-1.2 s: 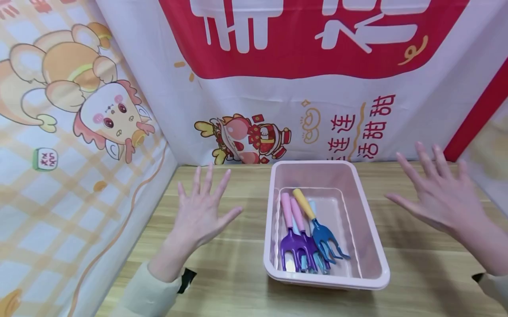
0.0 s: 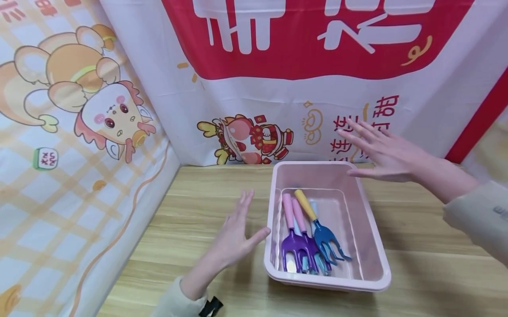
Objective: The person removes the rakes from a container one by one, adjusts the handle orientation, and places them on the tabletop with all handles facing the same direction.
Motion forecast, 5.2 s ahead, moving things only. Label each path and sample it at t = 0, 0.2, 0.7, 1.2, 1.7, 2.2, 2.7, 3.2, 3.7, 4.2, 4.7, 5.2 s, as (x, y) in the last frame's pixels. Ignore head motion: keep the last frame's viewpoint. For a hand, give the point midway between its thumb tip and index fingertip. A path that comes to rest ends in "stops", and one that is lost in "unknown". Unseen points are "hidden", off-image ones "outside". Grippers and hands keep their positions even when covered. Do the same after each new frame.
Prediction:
blue rake with yellow handle: (317, 225) (317, 225) (317, 225) (317, 225) (317, 225) (317, 223) (315, 223) (321, 225) (321, 227) (323, 223) (328, 220) (337, 210)
left hand: (257, 208) (259, 210) (271, 223) stops
right hand: (339, 154) (329, 157) (307, 173) (303, 186) (300, 200) (295, 207) (300, 215) (306, 217) (311, 219) (317, 216) (323, 209) (334, 201)

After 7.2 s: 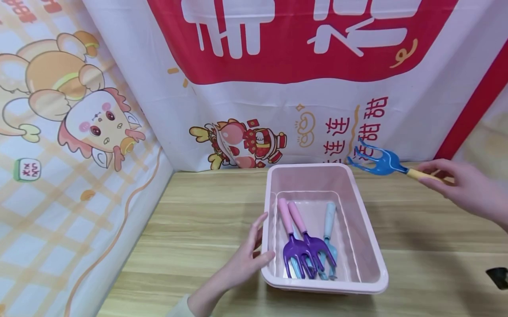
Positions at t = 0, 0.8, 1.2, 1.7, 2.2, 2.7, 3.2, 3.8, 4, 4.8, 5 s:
blue rake with yellow handle: (402, 169) (402, 184) (395, 188) (386, 192) (386, 195) (383, 196) (380, 197) stops
right hand: (409, 178) (407, 191) (398, 194) (388, 196) (389, 198) (383, 201) (380, 203) (378, 203) (378, 202) (389, 188) (385, 187)

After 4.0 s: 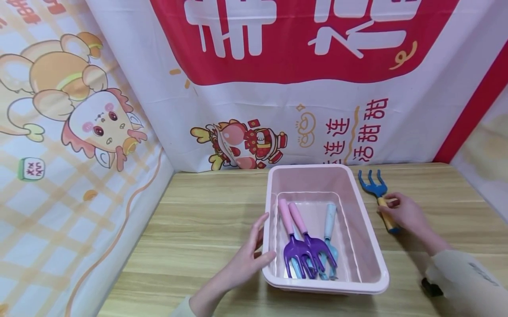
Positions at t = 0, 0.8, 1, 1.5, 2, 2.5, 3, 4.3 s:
purple rake with pink handle: (292, 238) (292, 238) (292, 238) (292, 238) (292, 238) (292, 238) (292, 238) (305, 239)
right hand: (378, 202) (389, 188) (386, 187) (351, 188) (310, 201) (294, 212) (287, 220) (302, 229)

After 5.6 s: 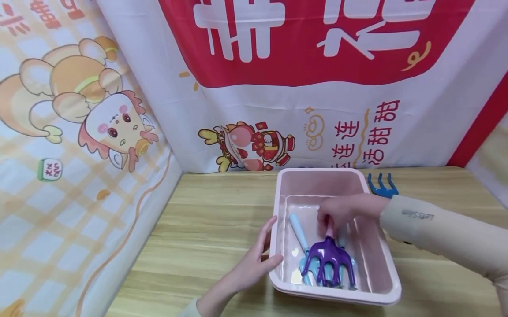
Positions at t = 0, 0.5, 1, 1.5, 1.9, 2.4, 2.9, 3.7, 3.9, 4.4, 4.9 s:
purple rake with pink handle: (329, 239) (330, 230) (328, 214) (337, 203) (352, 205) (382, 198) (423, 197) (449, 199) (451, 200) (443, 201) (430, 200)
right hand: (325, 233) (325, 224) (328, 208) (338, 202) (353, 204) (385, 203) (425, 202) (447, 203) (448, 204) (441, 203) (428, 202)

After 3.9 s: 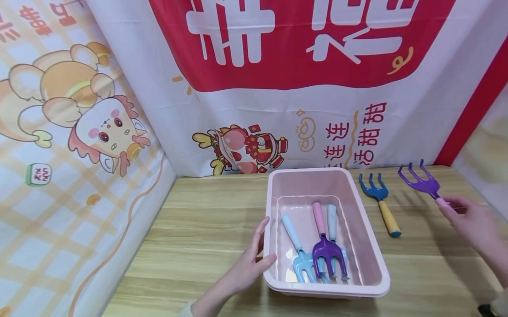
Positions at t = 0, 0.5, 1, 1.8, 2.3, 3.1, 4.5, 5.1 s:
purple rake with pink handle: (436, 196) (429, 198) (418, 198) (413, 200) stops
right hand: (434, 201) (427, 201) (416, 200) (411, 202) (410, 201) (398, 190) (311, 226) (308, 225)

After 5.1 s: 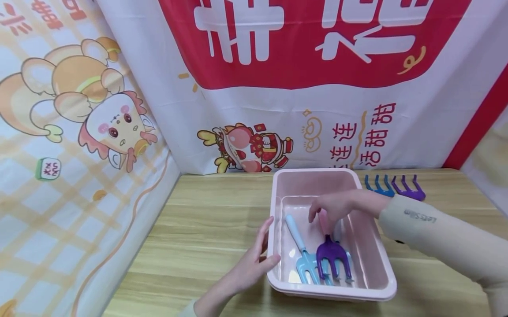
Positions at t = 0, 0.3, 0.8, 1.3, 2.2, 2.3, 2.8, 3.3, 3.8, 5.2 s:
purple rake with pink handle: (328, 238) (327, 238) (331, 236) (333, 235) (337, 222) (335, 219) (335, 212) (345, 209) (375, 206) (468, 209)
right hand: (313, 226) (312, 223) (320, 226) (322, 228) (333, 215) (334, 212) (334, 209) (347, 208) (379, 210) (472, 214)

